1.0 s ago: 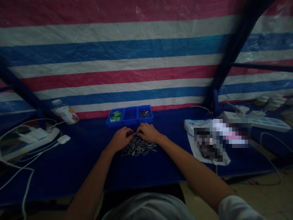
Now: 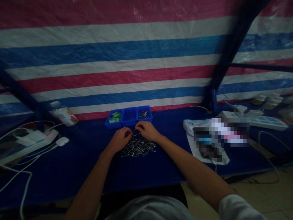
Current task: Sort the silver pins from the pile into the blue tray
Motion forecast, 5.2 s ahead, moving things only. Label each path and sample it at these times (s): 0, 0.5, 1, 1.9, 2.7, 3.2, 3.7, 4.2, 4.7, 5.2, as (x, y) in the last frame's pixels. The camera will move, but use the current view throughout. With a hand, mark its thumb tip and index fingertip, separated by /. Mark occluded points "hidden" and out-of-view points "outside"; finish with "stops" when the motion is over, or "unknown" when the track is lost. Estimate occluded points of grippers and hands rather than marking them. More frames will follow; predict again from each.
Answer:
silver pin: hidden hidden (133, 131) (144, 123) hidden hidden hidden hidden hidden hidden
silver pin: hidden hidden hidden hidden (128, 129) (127, 130) (129, 130) (136, 122) (143, 114) hidden
left hand: (131, 133)/(132, 134) (130, 132)/(131, 135) (131, 132)/(132, 134) (130, 129)/(131, 131) (126, 127)/(127, 127) (125, 126)/(126, 125) (129, 130)/(130, 128) (126, 126)/(127, 125) (128, 127)/(129, 127) (128, 128)/(130, 127)
right hand: (136, 127)/(135, 128) (137, 129)/(133, 129) (135, 131)/(133, 132) (143, 114)/(149, 119) (175, 143)/(182, 145) (149, 130)/(150, 131) (132, 132)/(130, 131) (137, 119)/(137, 120) (142, 113)/(145, 119) (141, 116)/(141, 120)

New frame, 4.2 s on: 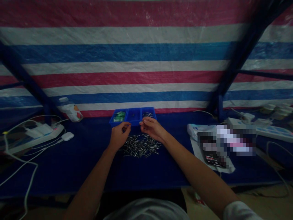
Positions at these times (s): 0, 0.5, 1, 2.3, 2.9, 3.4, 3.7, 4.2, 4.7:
silver pin: (141, 122) (148, 115) hidden hidden hidden hidden hidden hidden hidden
silver pin: hidden hidden hidden hidden hidden (135, 124) (143, 119) (149, 114) hidden
left hand: (130, 126)/(131, 125) (132, 127)/(133, 127) (133, 128)/(134, 128) (134, 134)/(136, 135) (137, 130)/(137, 132) (132, 125)/(134, 129) (133, 126)/(135, 130) (134, 127)/(135, 130) (136, 129)/(136, 131)
right hand: (142, 120)/(142, 121) (147, 114)/(149, 120) (145, 117)/(145, 121) (140, 135)/(140, 136) (137, 133)/(133, 130) (138, 124)/(135, 121) (145, 115)/(145, 112) (151, 115)/(151, 119) (143, 124)/(141, 125)

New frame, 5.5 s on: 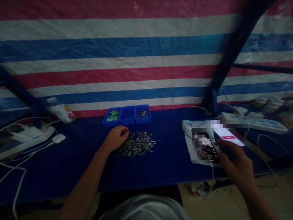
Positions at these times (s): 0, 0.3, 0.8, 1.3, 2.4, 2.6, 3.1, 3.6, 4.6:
silver pin: hidden hidden hidden hidden hidden hidden (129, 128) (130, 124) (132, 115)
left hand: (128, 132)/(129, 132) (128, 132)/(129, 133) (129, 132)/(129, 133) (129, 132)/(129, 133) (126, 133)/(128, 132) (127, 133)/(129, 133) (128, 133)/(129, 132) (127, 127)/(128, 129) (125, 126)/(125, 129)
right hand: (220, 151)/(216, 143) (218, 152)/(217, 141) (216, 152)/(216, 140) (218, 154)/(218, 140) (138, 131)/(137, 130) (139, 132)/(136, 132) (133, 128)/(127, 128) (131, 123)/(131, 122) (137, 114)/(137, 115)

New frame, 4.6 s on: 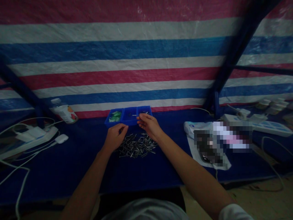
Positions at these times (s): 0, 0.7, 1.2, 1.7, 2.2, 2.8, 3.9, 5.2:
left hand: (128, 126)/(128, 130) (125, 135)/(129, 133) (126, 137)/(130, 136) (126, 135)/(127, 131) (125, 136)/(128, 133) (124, 135)/(125, 133) (126, 132)/(125, 130) (130, 131)/(128, 131)
right hand: (139, 115)/(139, 115) (142, 116)/(142, 119) (136, 122)/(136, 125) (134, 123)/(135, 126) (134, 123)/(135, 127) (133, 124)/(134, 128) (131, 127)/(131, 126) (131, 128)/(128, 129)

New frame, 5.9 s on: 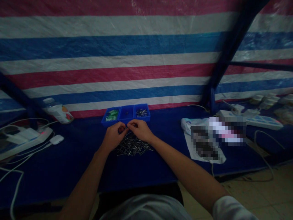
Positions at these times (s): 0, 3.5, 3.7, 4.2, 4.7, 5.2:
left hand: (128, 128)/(126, 129) (114, 124)/(115, 121) (111, 120)/(113, 119) (114, 125)/(113, 122) (117, 127)/(118, 126) (111, 126)/(112, 127)
right hand: (129, 125)/(126, 126) (138, 130)/(136, 130) (140, 130)/(137, 129) (137, 128)/(135, 127) (147, 104)/(148, 109) (145, 110)/(146, 116)

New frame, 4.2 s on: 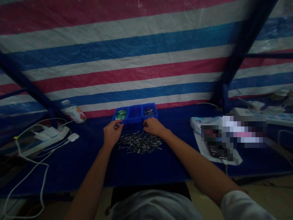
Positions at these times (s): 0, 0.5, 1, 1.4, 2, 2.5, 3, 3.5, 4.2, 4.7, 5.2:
silver pin: hidden hidden hidden hidden hidden (143, 123) (144, 116) hidden hidden hidden hidden
left hand: (123, 124)/(122, 121) (126, 125)/(127, 125) (120, 125)/(121, 126) (122, 125)/(123, 125) (126, 126)/(126, 126) (127, 126)/(127, 126) (128, 127)/(127, 126) (128, 128)/(128, 127) (130, 127)/(129, 125) (131, 127)/(131, 131) (130, 126)/(131, 129)
right hand: (146, 127)/(143, 126) (155, 102)/(156, 107) (153, 109)/(154, 115) (152, 129)/(154, 127) (154, 129)/(151, 127) (146, 128)/(141, 123) (146, 117)/(143, 114) (148, 123)/(146, 123) (140, 124)/(139, 125) (136, 129)/(133, 127) (136, 123)/(133, 119)

